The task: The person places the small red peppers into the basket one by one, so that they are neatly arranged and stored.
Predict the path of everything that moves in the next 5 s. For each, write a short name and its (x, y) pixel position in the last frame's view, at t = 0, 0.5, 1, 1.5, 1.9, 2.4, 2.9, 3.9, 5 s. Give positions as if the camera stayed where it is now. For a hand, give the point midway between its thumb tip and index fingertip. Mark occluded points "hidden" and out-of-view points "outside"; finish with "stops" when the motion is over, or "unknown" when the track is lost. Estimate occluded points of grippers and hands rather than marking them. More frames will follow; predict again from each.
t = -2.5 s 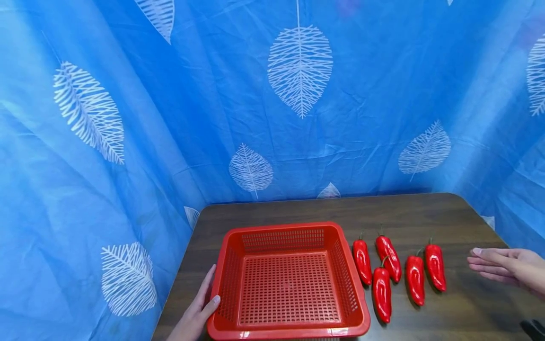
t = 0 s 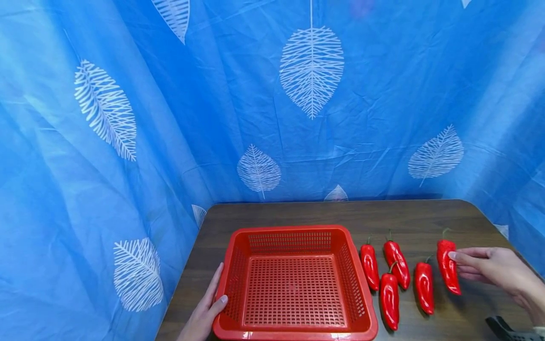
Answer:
small red pepper: (448, 265) (405, 252) (342, 250) (290, 254) (263, 270) (256, 280) (254, 292) stops
right hand: (460, 257) (416, 238) (346, 237) (293, 244) (266, 262) (258, 272) (256, 285) (284, 271) (409, 255)

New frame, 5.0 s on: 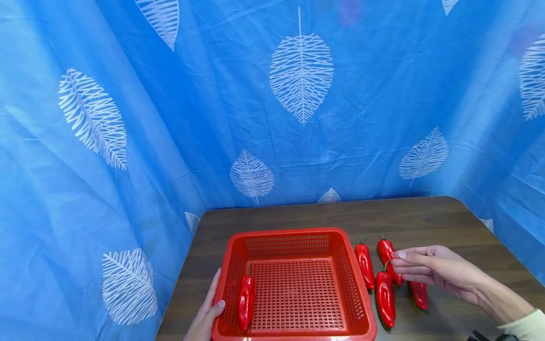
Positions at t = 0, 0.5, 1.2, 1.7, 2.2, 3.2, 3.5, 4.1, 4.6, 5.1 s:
small red pepper: (419, 291) (419, 291) (417, 282) (418, 283) (411, 276) (396, 261) (371, 257) (319, 255) (280, 264) (261, 279)
right hand: (400, 259) (439, 273) (428, 280) (424, 280) unknown

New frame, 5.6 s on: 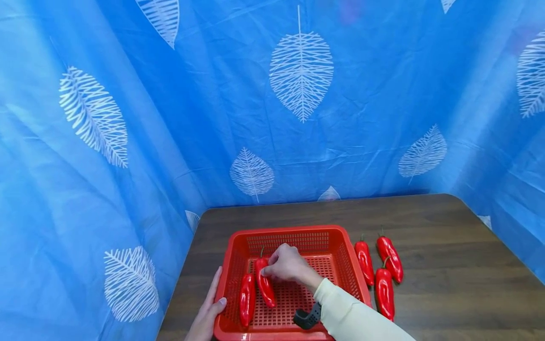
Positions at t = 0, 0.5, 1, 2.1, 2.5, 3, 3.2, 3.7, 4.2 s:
small red pepper: (264, 281) (266, 294) stops
right hand: (266, 277) (268, 287) (267, 287) (336, 234) (378, 228) (407, 237) (409, 239) (402, 244) (397, 247)

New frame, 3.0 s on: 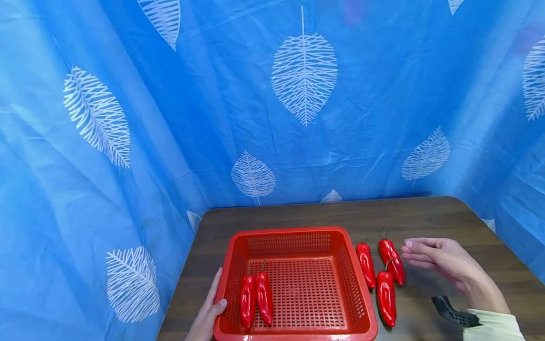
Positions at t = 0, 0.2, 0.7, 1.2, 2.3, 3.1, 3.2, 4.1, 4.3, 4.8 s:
small red pepper: (391, 260) (391, 260) (391, 260) (391, 260) (410, 259) (381, 239) (375, 239) (313, 251) (298, 259) (284, 282)
right hand: (409, 244) (412, 246) (405, 251) (399, 254) (419, 252) (391, 227) (383, 227) (317, 240) (301, 247) (285, 272)

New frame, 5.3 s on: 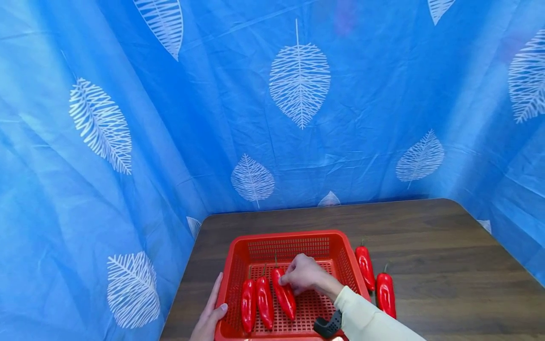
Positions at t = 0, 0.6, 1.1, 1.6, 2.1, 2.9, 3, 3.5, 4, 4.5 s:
right hand: (284, 286) (281, 291) (283, 289) (292, 268) (334, 240) (391, 247) (395, 250) (410, 268) (406, 282) (395, 290)

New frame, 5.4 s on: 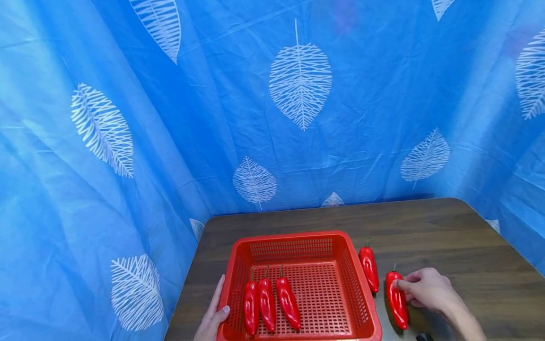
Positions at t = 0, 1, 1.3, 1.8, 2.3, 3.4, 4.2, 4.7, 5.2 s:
small red pepper: (396, 298) (383, 270) (366, 267) (336, 272) (314, 279) (303, 297) (298, 304) stops
right hand: (404, 290) (389, 252) (369, 251) (337, 255) (312, 265) (304, 286) (300, 289) (303, 275) (336, 249)

